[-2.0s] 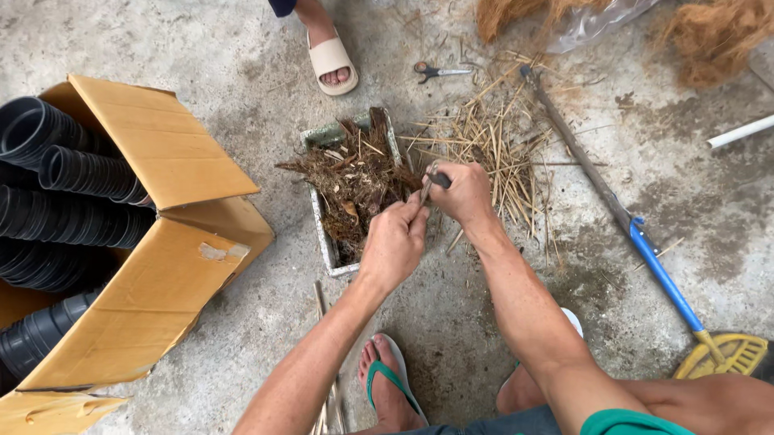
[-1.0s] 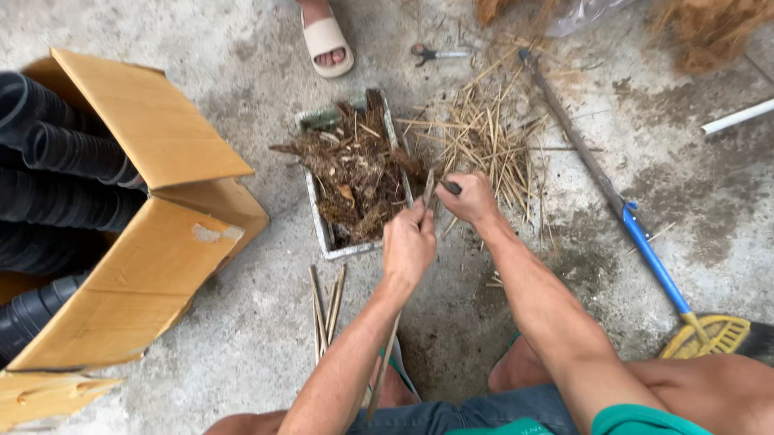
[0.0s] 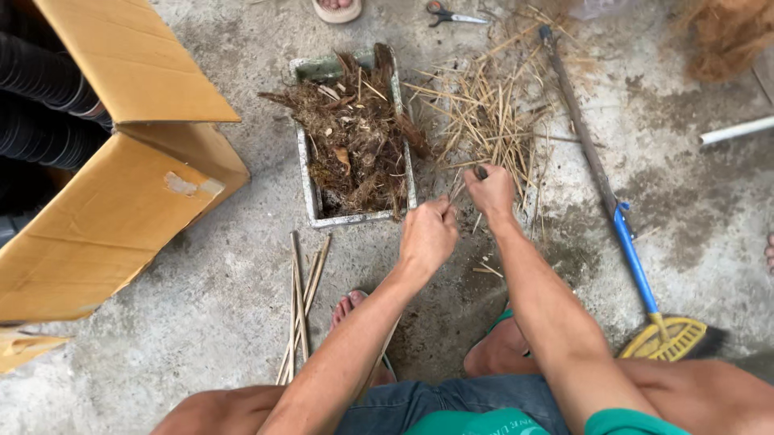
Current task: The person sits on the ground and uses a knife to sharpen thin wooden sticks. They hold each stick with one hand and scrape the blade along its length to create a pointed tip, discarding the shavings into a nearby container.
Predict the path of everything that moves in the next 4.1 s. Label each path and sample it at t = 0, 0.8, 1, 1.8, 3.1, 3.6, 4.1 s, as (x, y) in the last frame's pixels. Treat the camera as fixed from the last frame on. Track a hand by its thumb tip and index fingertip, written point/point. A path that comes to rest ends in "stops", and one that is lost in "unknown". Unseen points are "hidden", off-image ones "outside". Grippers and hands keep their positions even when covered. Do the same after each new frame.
black utility knife: (480, 173) (463, 173) (485, 175) (484, 168) (472, 161) (487, 155) (461, 160)
thin wooden stick: (455, 193) (445, 189) (448, 185) (458, 186) (410, 290) (468, 188) (446, 180)
left hand: (445, 212)/(453, 207) (437, 209)/(443, 208) (438, 212)/(444, 203) (449, 203)/(450, 190) (450, 198)/(449, 190) (463, 206)/(466, 200) (444, 202)/(444, 190)
right hand: (471, 170)/(476, 182) (464, 178)/(462, 185) (479, 178)/(479, 188) (474, 168)/(476, 180) (466, 161)/(469, 171) (479, 158)/(481, 170) (460, 153)/(458, 166)

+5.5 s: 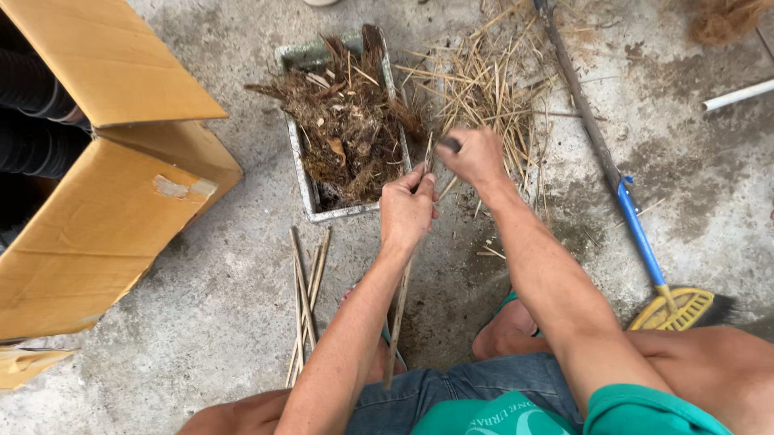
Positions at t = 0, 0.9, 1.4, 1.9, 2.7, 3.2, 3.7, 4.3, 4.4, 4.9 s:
black utility knife: (451, 144) (431, 146) (439, 149) (468, 123) (464, 104) (421, 131) (425, 124) (430, 119) (424, 126) (445, 107)
thin wooden stick: (408, 272) (407, 268) (411, 263) (432, 153) (415, 140) (407, 143) (406, 144) (410, 141) (409, 146) (416, 142)
left hand: (432, 178)/(426, 164) (425, 176)/(423, 160) (429, 170)/(421, 152) (433, 177)/(425, 153) (415, 164)/(410, 152) (412, 155)/(401, 140) (408, 162)/(406, 149) (410, 165)/(404, 150) (413, 158)/(407, 146) (414, 168)/(409, 156)
right hand: (451, 140)/(450, 152) (438, 140)/(436, 151) (436, 141)/(441, 155) (446, 119)/(453, 138) (439, 97)/(435, 106) (417, 126)/(428, 138) (421, 117)/(427, 135) (426, 117)/(430, 134) (424, 120)/(428, 139) (440, 114)/(439, 122)

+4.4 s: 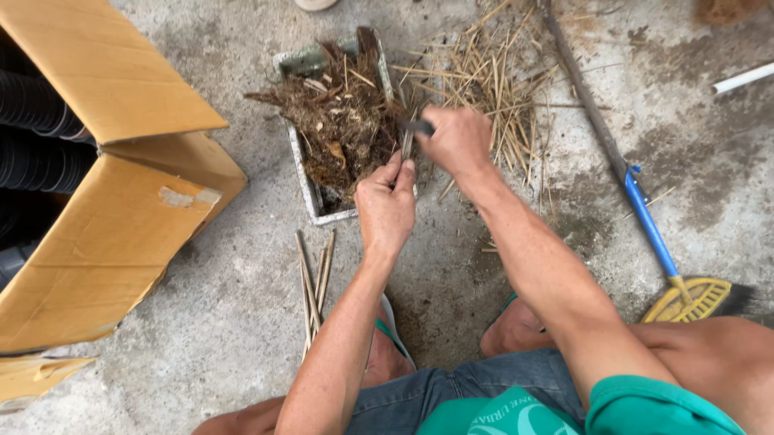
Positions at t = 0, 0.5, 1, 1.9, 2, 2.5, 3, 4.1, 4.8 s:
black utility knife: (423, 127) (445, 108) (457, 103) (432, 124) (446, 99) (442, 120) (445, 135) (465, 101) (482, 96)
thin wooden stick: (406, 147) (414, 144) (418, 143) (394, 277) (392, 286) (400, 276) (409, 277) (407, 271) (419, 141)
left hand: (411, 160)/(405, 148) (413, 169)/(408, 158) (419, 161)/(409, 147) (420, 164)/(415, 151) (424, 167)/(424, 157) (425, 161)/(421, 150) (434, 166)/(440, 158) (433, 159)/(442, 151) (425, 158)/(432, 155)
right hand: (424, 121)/(428, 140) (440, 114)/(440, 123) (453, 111)/(454, 124) (435, 111)/(438, 132) (447, 100)/(449, 119) (436, 108)/(444, 129) (434, 119)/(445, 138) (445, 94)/(457, 119) (441, 99)/(433, 85)

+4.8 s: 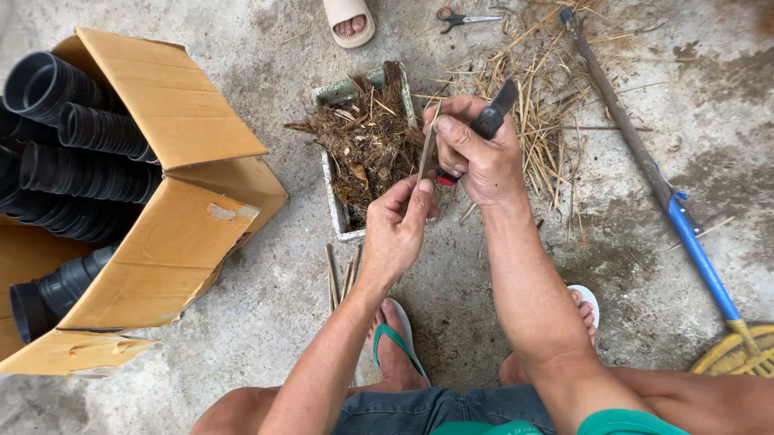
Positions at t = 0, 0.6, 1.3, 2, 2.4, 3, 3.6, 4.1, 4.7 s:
black utility knife: (486, 123) (525, 104) (566, 87) (397, 170) (409, 168) (424, 149) (430, 148) (430, 160) (492, 131)
thin wooden stick: (426, 163) (405, 180) (447, 178) (382, 193) (395, 212) (401, 215) (404, 220) (402, 223) (416, 243)
left hand: (430, 180)/(440, 176) (388, 209)/(397, 198) (431, 216)/(450, 206) (385, 219)/(385, 194) (398, 237)/(394, 214) (404, 233)/(403, 213) (406, 239)/(412, 231) (403, 246)/(397, 222) (411, 280)/(410, 258)
right hand: (446, 125)/(440, 112) (498, 86)/(489, 75) (547, 60)/(530, 53) (396, 162)/(396, 172) (413, 155)/(419, 175) (418, 140)/(427, 160) (432, 139)/(432, 154) (424, 149)/(430, 164) (481, 129)/(482, 146)

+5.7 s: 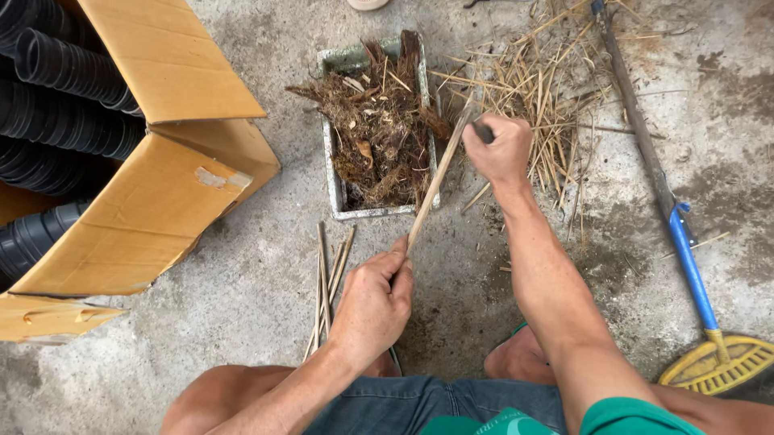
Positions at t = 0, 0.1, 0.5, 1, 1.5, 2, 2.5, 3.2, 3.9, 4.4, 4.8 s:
black utility knife: (484, 132) (480, 126) (476, 124) (492, 133) (507, 115) (518, 111) (495, 127) (451, 152) (389, 195) (385, 193) (387, 187)
thin wooden stick: (414, 236) (418, 232) (417, 234) (404, 223) (422, 215) (421, 203) (371, 159) (263, 196) (355, 210) (369, 214) (373, 209)
left hand: (407, 268)/(411, 248) (410, 270)/(415, 253) (410, 261)/(412, 233) (391, 267)/(391, 235) (403, 265)/(410, 268) (396, 259)/(400, 244) (307, 209)/(297, 186) (283, 197)/(287, 175) (358, 220)/(380, 217) (372, 221)/(393, 222) (375, 216)/(395, 216)
right hand: (474, 122)/(477, 139) (480, 118)/(476, 135) (479, 115)/(477, 132) (486, 99)/(476, 118) (495, 83)/(478, 85) (516, 75)/(495, 76) (495, 90)/(480, 94) (433, 153)/(428, 163) (367, 176)/(392, 194) (373, 182)/(386, 187) (371, 165)/(390, 184)

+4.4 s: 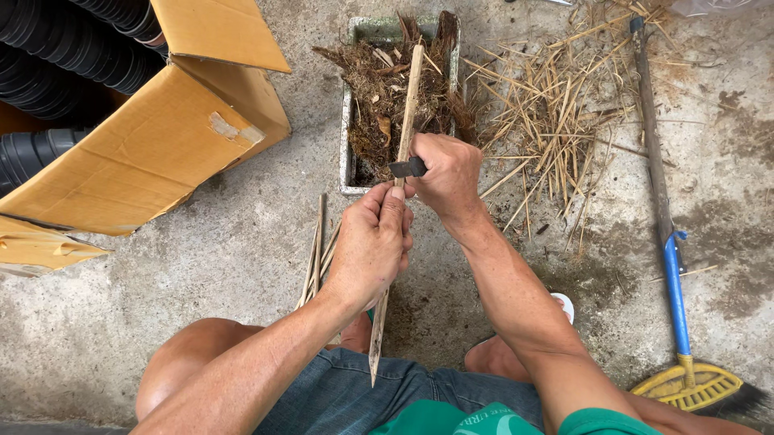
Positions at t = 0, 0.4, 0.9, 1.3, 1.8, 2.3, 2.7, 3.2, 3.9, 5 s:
black utility knife: (412, 168) (415, 162) (462, 148) (428, 164) (428, 174) (482, 122) (473, 128) (480, 109) (454, 130) (455, 149)
thin wooden stick: (398, 185) (402, 180) (398, 203) (402, 201) (410, 204) (420, 213) (426, 220) (428, 219) (416, 215) (406, 190)
left hand: (401, 192)/(419, 197) (404, 187)/(423, 191) (403, 210)/(417, 212) (406, 209)/(422, 212) (413, 215)/(428, 216) (422, 226)/(436, 229) (430, 231)/(441, 235) (429, 238)/(440, 241) (420, 225)/(433, 229) (404, 201)/(421, 220)
right hand: (402, 155)/(415, 162) (403, 137)/(419, 159) (452, 138)/(456, 156) (425, 148)/(428, 163) (423, 150)/(431, 172) (472, 113)/(475, 136) (468, 115)/(467, 137) (478, 108)/(478, 124) (449, 121)/(453, 138) (419, 145)/(402, 151)

